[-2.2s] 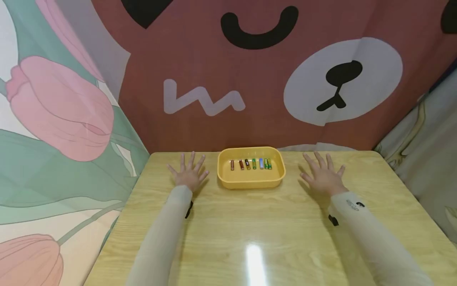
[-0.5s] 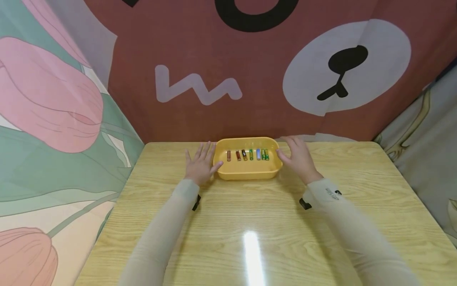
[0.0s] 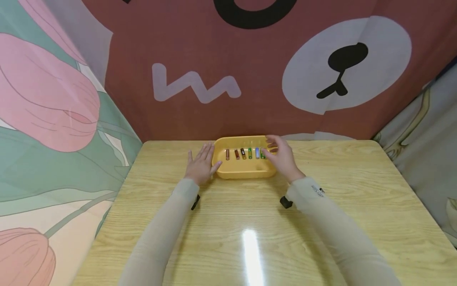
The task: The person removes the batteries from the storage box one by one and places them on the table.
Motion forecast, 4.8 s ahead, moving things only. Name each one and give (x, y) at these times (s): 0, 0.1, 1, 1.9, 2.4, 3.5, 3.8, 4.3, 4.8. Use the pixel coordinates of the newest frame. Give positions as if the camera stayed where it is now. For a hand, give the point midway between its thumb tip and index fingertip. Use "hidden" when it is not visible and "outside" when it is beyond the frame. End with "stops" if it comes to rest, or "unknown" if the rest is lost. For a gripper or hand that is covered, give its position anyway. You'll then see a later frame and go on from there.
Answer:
right hand: (265, 143) (263, 143) (245, 148) (233, 151) (231, 153) (229, 154) stops

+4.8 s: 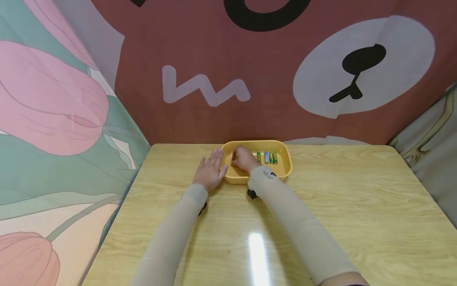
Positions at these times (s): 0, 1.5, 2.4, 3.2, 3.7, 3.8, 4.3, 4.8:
red battery: (234, 156) (241, 158) (243, 164) (244, 180) (246, 183) (248, 182) (243, 185) (237, 190)
right hand: (234, 158) (241, 158) (244, 165) (246, 180) (247, 184) (248, 183) (244, 186) (238, 190)

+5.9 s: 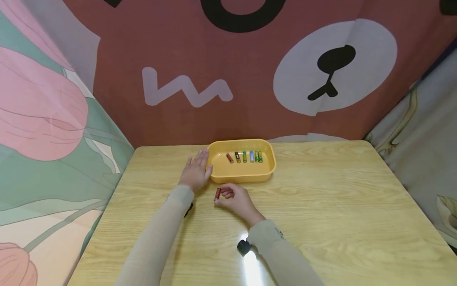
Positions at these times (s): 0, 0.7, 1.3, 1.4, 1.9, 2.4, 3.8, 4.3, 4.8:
right hand: (218, 196) (217, 196) (217, 196) (217, 196) (217, 196) (223, 192) (235, 154) (232, 155) (231, 156)

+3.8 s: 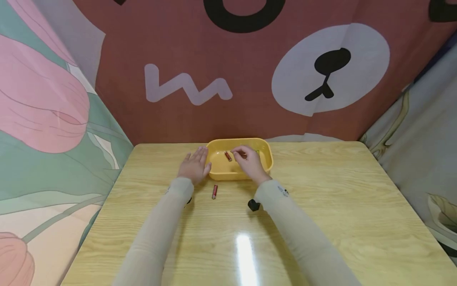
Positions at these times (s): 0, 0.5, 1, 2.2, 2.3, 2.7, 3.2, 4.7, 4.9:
right hand: (234, 151) (231, 153) (229, 154) (227, 156) (226, 156) (228, 157) (228, 160) (229, 150) (230, 150)

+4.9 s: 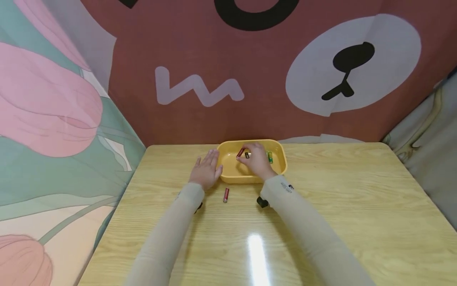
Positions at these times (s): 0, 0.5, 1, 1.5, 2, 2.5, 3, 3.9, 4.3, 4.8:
red battery: (241, 153) (242, 155) (244, 159) (246, 164) (245, 172) (242, 181) (240, 188) (236, 192) (235, 193) (233, 194)
right hand: (241, 152) (244, 155) (245, 159) (247, 164) (246, 172) (244, 181) (242, 188) (237, 192) (236, 194) (234, 195)

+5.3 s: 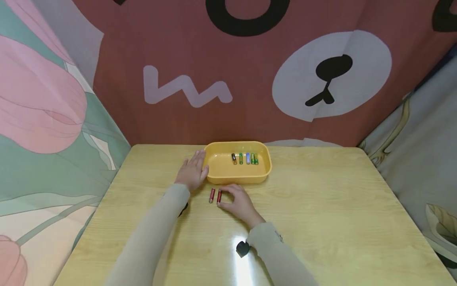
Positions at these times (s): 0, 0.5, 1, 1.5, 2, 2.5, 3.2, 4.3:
right hand: (220, 195) (220, 198) (220, 197) (220, 197) (224, 194) (231, 189) (237, 182) (239, 160)

